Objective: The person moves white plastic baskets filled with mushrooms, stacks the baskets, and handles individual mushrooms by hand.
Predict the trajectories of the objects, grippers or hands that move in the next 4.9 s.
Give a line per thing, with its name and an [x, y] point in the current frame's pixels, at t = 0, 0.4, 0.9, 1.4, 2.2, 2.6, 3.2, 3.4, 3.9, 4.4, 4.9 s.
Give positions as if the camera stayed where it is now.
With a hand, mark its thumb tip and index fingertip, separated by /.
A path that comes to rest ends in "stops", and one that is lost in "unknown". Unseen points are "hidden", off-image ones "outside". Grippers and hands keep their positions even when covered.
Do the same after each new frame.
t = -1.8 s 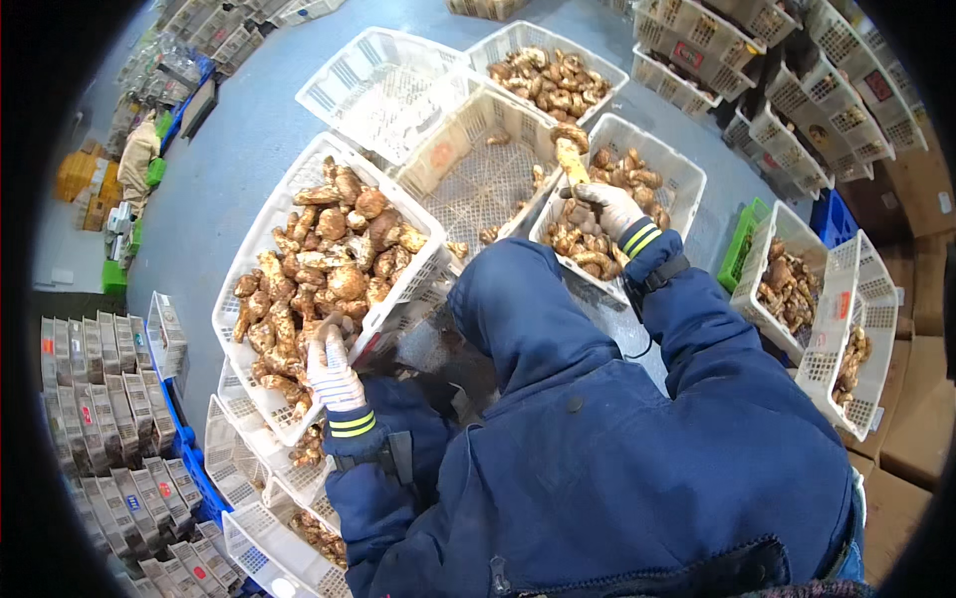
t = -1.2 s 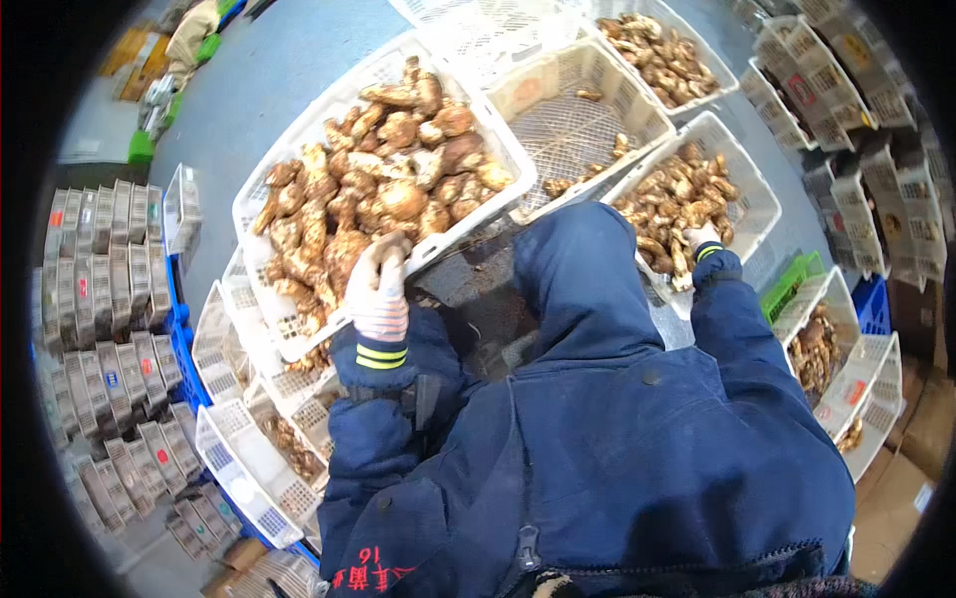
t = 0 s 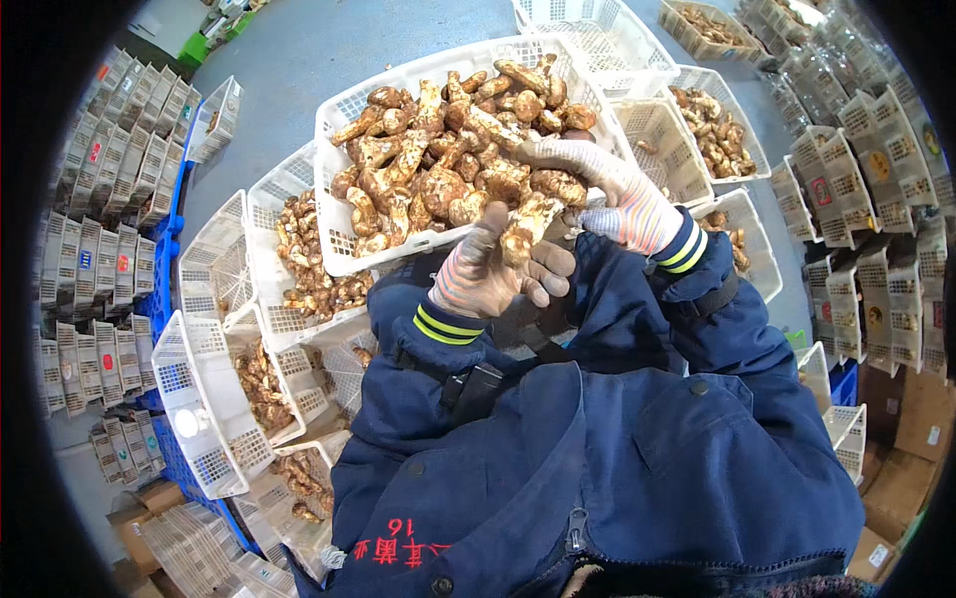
mottled mushroom with thick stem: [538, 209] [527, 188] [656, 142] [729, 242] hidden hidden hidden hidden hidden hidden hidden
mushroom with smooth dark brown cap: hidden [592, 143] [592, 143] [592, 143] [566, 121] [563, 140] [545, 187] [537, 184] [588, 168] [581, 183] [499, 184]
left hand: [488, 214]/[562, 231] [531, 232]/[534, 229] [602, 248]/[586, 199] [541, 204]/[540, 191] [515, 236]/[522, 227] [507, 231]/[517, 222] [537, 217]/[552, 212] [540, 226]/[540, 207] [557, 228]/[536, 187] [563, 255]/[570, 234] [504, 247]/[506, 219]
right hand: [574, 218]/[539, 153] [591, 223]/[574, 193] [657, 176]/[643, 173] [728, 242]/[728, 236] [566, 171]/[562, 141] [565, 158]/[563, 130] [595, 181]/[551, 135] [574, 220]/[554, 181] [565, 198]/[555, 177] [580, 221]/[548, 198] [553, 211]/[532, 197]

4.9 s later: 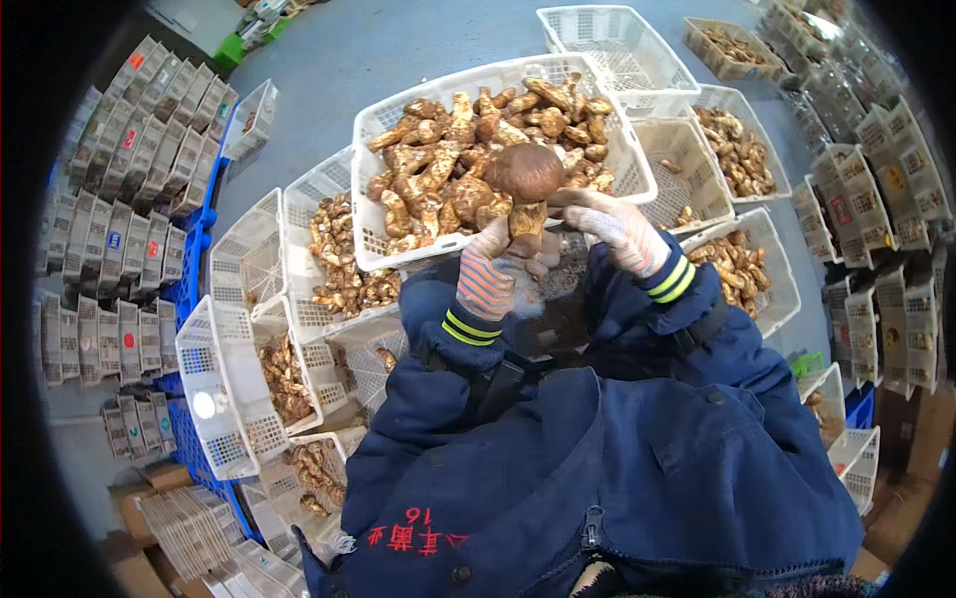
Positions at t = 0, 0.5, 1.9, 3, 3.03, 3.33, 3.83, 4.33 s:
mushroom with smooth dark brown cap: [527, 187] [371, 239] [634, 163] [309, 293] [309, 295] [316, 285] hidden hidden
mushroom with round scaly cap: [471, 200] [471, 200] [471, 200] [471, 200] [471, 200] [471, 200] [471, 200] [496, 179]
left hand: [529, 243]/[533, 220] [416, 267]/[411, 244] [594, 235]/[578, 193] [341, 302]/[338, 296] [342, 305]/[340, 299] [345, 300]/[335, 293] [399, 226]/[391, 205] [479, 207]/[506, 172]
right hand: [575, 214]/[558, 202] [576, 221]/[568, 200] [604, 191]/[585, 178] [560, 226]/[558, 206] [559, 227]/[558, 208] [558, 222]/[561, 204] [566, 194]/[566, 177] [583, 190]/[578, 171]

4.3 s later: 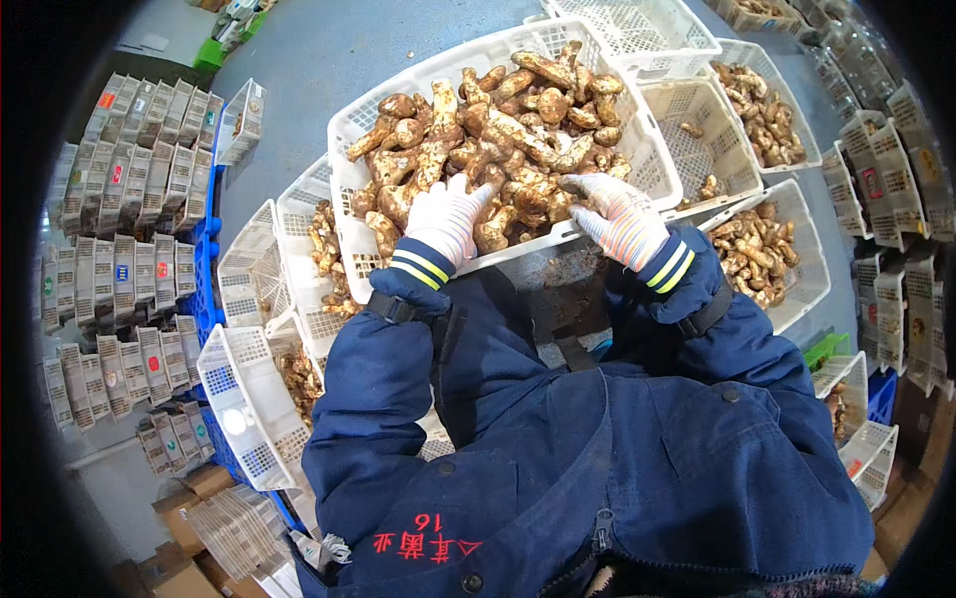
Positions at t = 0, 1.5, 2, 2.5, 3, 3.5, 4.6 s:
mushroom with round scaly cap: [481, 191] [463, 224] [505, 225] [795, 170] [764, 290] hidden hidden
joined pair of large mushrooms: hidden hidden hidden hidden hidden [396, 195] [373, 189]
left hand: [463, 234]/[488, 189] [483, 290]/[496, 260] [535, 269]/[502, 220] [482, 213]/[457, 186] [430, 234]/[401, 215] [448, 206]/[414, 171] [367, 189]/[332, 167]
right hand: [579, 209]/[571, 184] [533, 307]/[549, 322] [516, 282]/[523, 258] [793, 194]/[783, 186] [774, 283]/[763, 276] [740, 165]/[720, 146] [653, 174]/[634, 155]

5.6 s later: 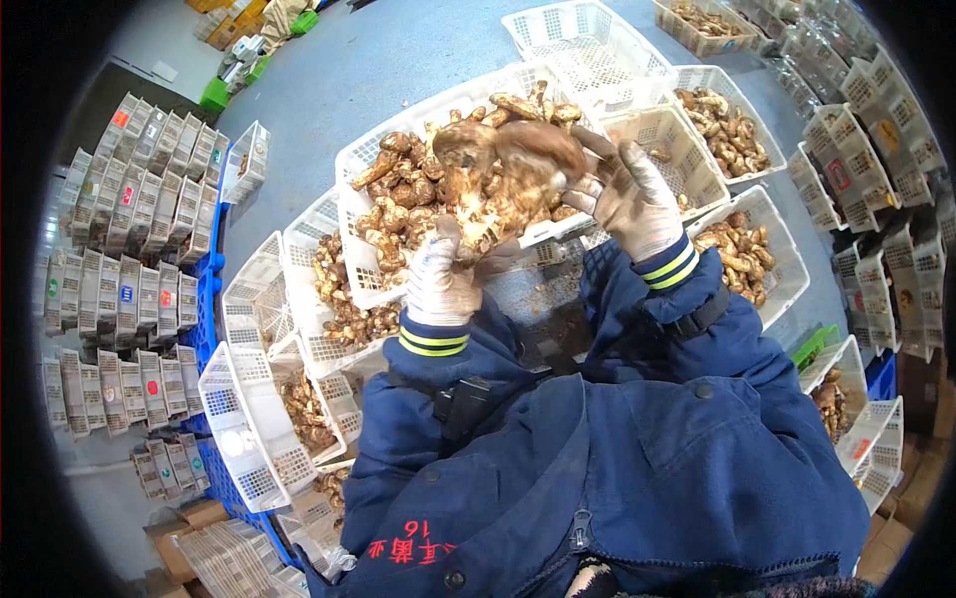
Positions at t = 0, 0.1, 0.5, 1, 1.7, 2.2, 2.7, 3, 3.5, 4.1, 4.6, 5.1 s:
large white plastic basket of mushrooms: [471, 179] [471, 179] [471, 179] [471, 179] [471, 179] [471, 179] [471, 179] [471, 179] [478, 200] [488, 200] [487, 179] [487, 179]
joined pair of large mushrooms: [503, 179] [495, 166] [523, 171] [541, 176] [782, 275] [793, 257] hidden hidden hidden hidden hidden hidden
mushroom with broad cap and long brown stem: hidden hidden hidden hidden hidden hidden hidden hidden [365, 177] [396, 145] [398, 175] [399, 176]
left hand: [448, 225]/[476, 209] [451, 227]/[483, 203] [507, 236]/[504, 235] [490, 200]/[499, 209] [490, 184]/[485, 176] [512, 185]/[498, 179] [503, 204]/[493, 192] [488, 225]/[472, 205] [345, 227]/[332, 208] [382, 192]/[373, 162] [377, 194]/[369, 167] [378, 204]/[367, 182]
right hand: [625, 150]/[572, 143] [600, 175]/[558, 169] [551, 211]/[540, 209] [554, 233]/[562, 201] [783, 278]/[782, 286] [787, 270]/[793, 276] [747, 259]/[749, 258] [674, 149]/[668, 129] [532, 186]/[517, 161] [641, 157]/[632, 133] [642, 159]/[634, 136] [627, 174]/[616, 149]

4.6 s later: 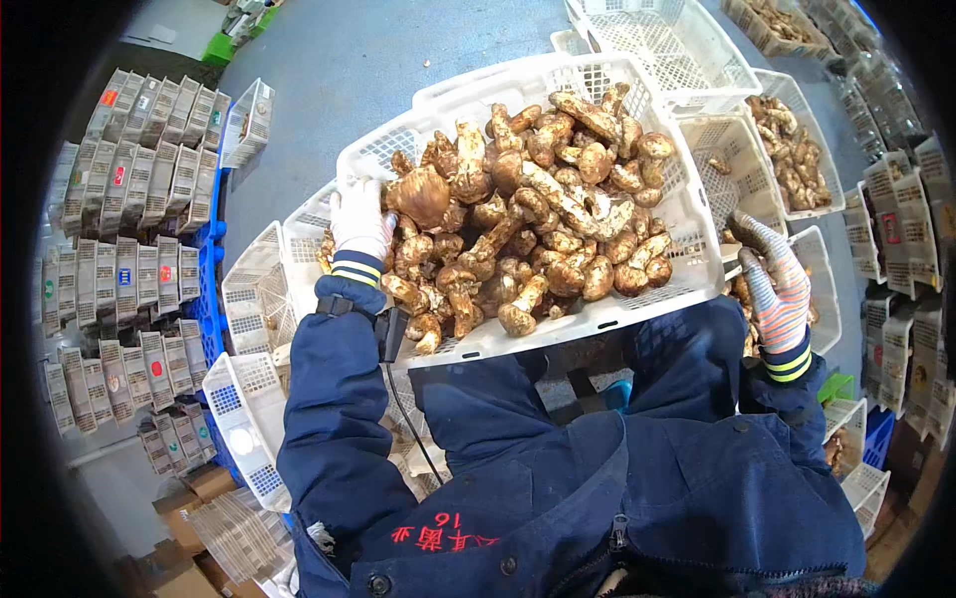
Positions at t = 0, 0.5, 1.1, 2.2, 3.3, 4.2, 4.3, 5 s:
mushroom with broad cap and long brown stem: [414, 196] [414, 217] [722, 315] [827, 284] hidden hidden hidden hidden
brown-capped mushroom with long pale stem: [547, 191] [547, 191] [547, 191] [547, 191] [547, 191] [542, 193] [541, 188] [544, 285]
left hand: [388, 212]/[375, 177] [388, 242]/[372, 213] [653, 382]/[633, 327] [551, 245]/[537, 221] [529, 270]/[515, 256] [521, 309]/[508, 297] [523, 308]/[511, 296] [525, 366]/[554, 309]
right hand: [746, 256]/[744, 220] [736, 310]/[735, 274] [710, 325]/[674, 289] [803, 309]/[804, 303] [804, 247]/[800, 235] [564, 230]/[571, 202] [570, 222]/[579, 200] [633, 363]/[592, 343]

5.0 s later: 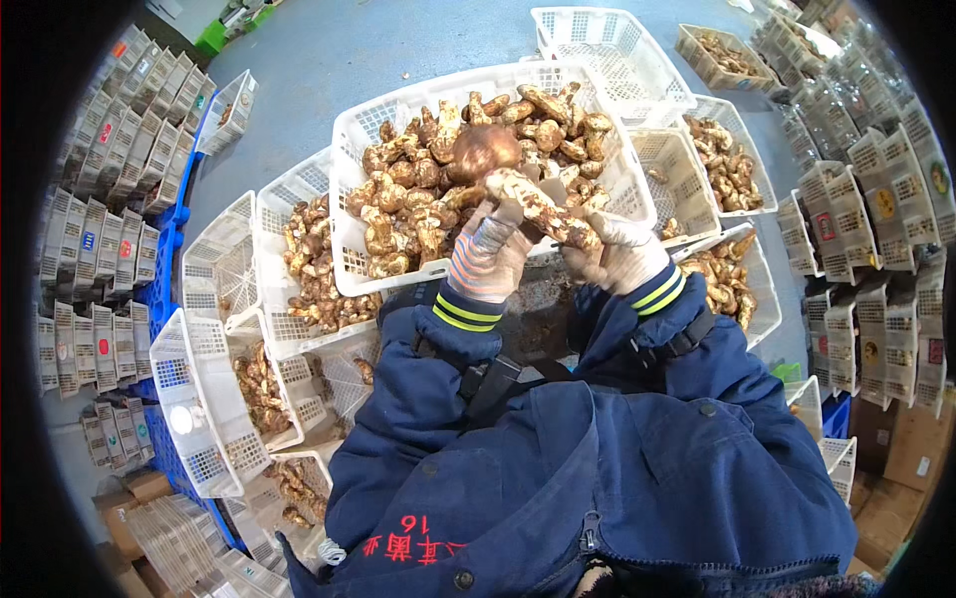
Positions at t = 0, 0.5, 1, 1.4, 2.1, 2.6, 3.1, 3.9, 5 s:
brown-capped mushroom with long pale stem: [515, 187] [529, 188] [526, 190] [524, 187] [777, 299] [762, 289] hidden hidden hidden
scaly mushroom with long mottled stem: [545, 103] [545, 103] [545, 103] [545, 103] [545, 103] [545, 103] [545, 103] [539, 105] [511, 189]
left hand: [508, 209]/[528, 184] [529, 203]/[545, 209] [549, 216]/[555, 213] [553, 218]/[559, 211] [498, 158]/[482, 147] [516, 168]/[498, 160] [503, 176]/[494, 164] [490, 219]/[482, 202] [521, 219]/[527, 202]
right hand: [598, 215]/[560, 213] [585, 270]/[558, 265] [586, 271]/[554, 256] [594, 271]/[553, 257] [765, 316]/[764, 318] [698, 337]/[701, 337] [736, 275]/[733, 271] [536, 103]/[540, 77] [614, 251]/[595, 220]

